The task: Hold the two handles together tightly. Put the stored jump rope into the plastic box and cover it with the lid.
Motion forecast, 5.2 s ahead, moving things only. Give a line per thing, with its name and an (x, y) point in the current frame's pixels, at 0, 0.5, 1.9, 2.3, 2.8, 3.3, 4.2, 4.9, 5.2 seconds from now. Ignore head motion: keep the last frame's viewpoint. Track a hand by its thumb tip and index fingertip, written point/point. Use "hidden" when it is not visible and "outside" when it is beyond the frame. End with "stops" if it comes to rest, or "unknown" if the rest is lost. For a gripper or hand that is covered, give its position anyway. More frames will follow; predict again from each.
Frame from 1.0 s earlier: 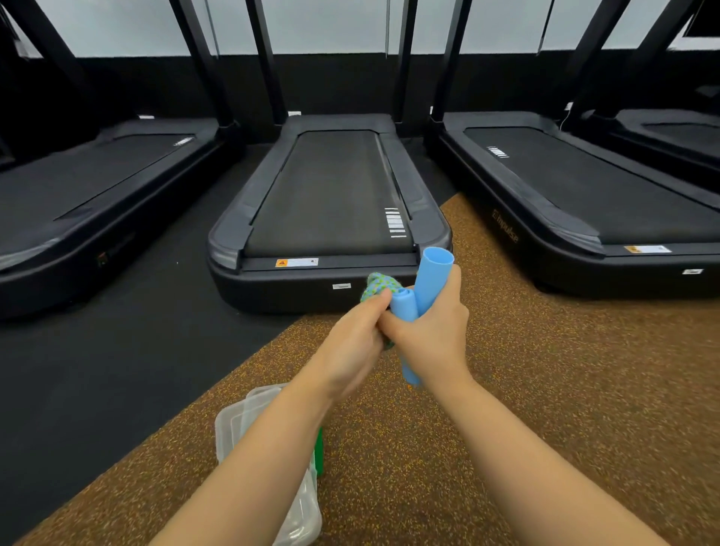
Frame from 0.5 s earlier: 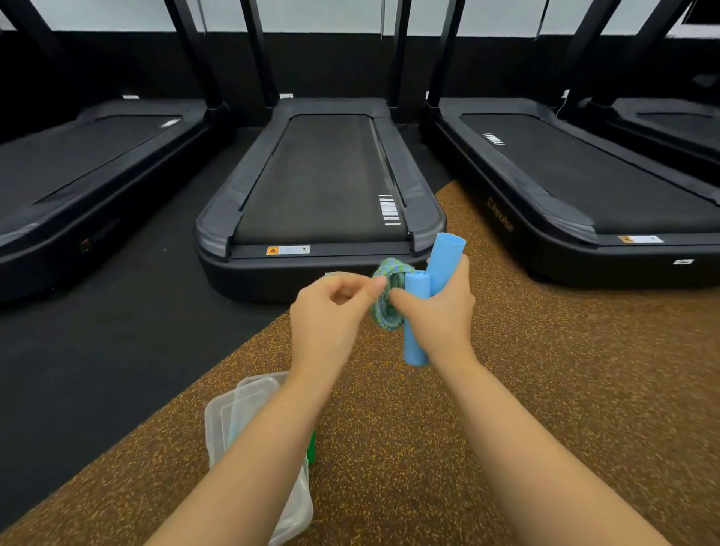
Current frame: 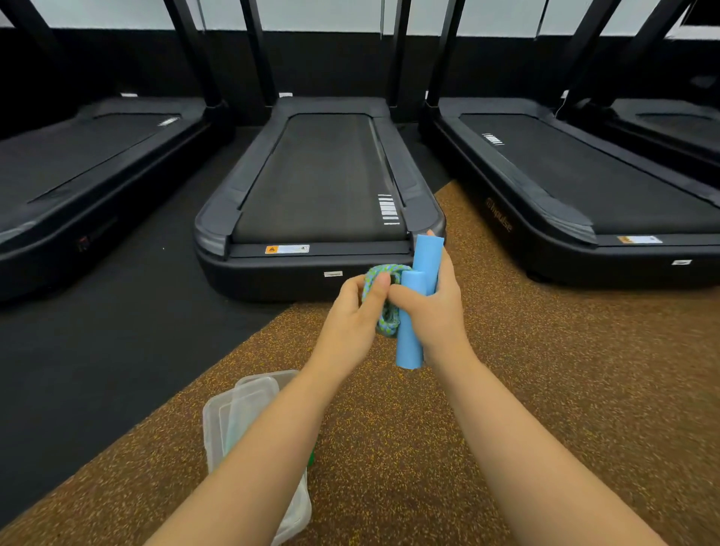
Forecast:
jump rope with blue handles: (405, 298) (400, 312) (345, 399) (329, 425) (300, 425) (276, 452) stops
clear plastic lid: (245, 445) (245, 445) (245, 445) (240, 470) (194, 469) (164, 474) (202, 455) (242, 448) (248, 451)
left hand: (384, 272)/(384, 279) (370, 293)/(368, 281) (255, 396)/(239, 429) (220, 448)/(188, 462) (173, 449)/(175, 459) (141, 457)/(150, 468) (183, 436)/(189, 451) (224, 428)/(227, 425) (227, 430)/(225, 427)
right hand: (385, 288)/(411, 247) (382, 315)/(393, 276) (323, 404)/(324, 375) (303, 427)/(305, 402) (271, 425)/(280, 403) (252, 444)/(271, 432) (262, 421)/(277, 404) (293, 430)/(306, 408) (295, 432)/(313, 416)

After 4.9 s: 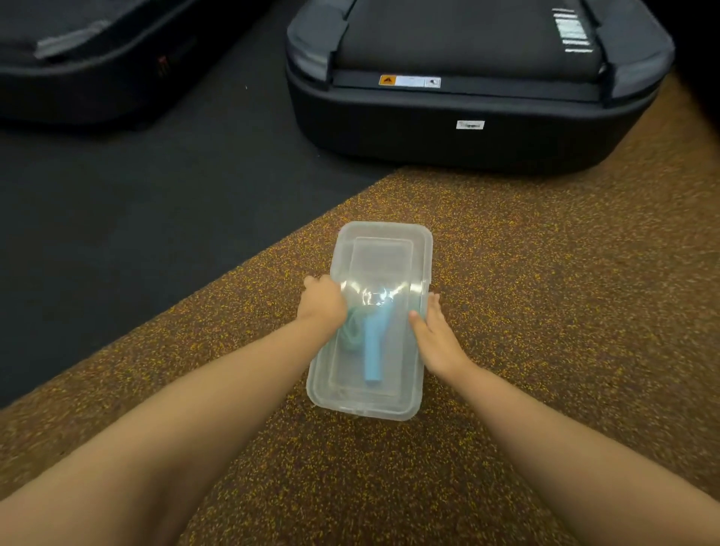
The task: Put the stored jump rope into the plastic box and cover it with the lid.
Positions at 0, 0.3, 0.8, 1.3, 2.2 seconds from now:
clear plastic lid: (372, 317) (372, 322) (372, 321) (372, 321) (400, 313)
left hand: (328, 291)/(328, 289) (328, 295)/(324, 291) (338, 295)/(339, 311) (335, 305)/(325, 310) (356, 295)/(344, 293)
right hand: (411, 311)/(424, 289) (408, 313)/(426, 300) (402, 314)/(407, 317) (413, 306)/(417, 310) (440, 295)/(446, 302)

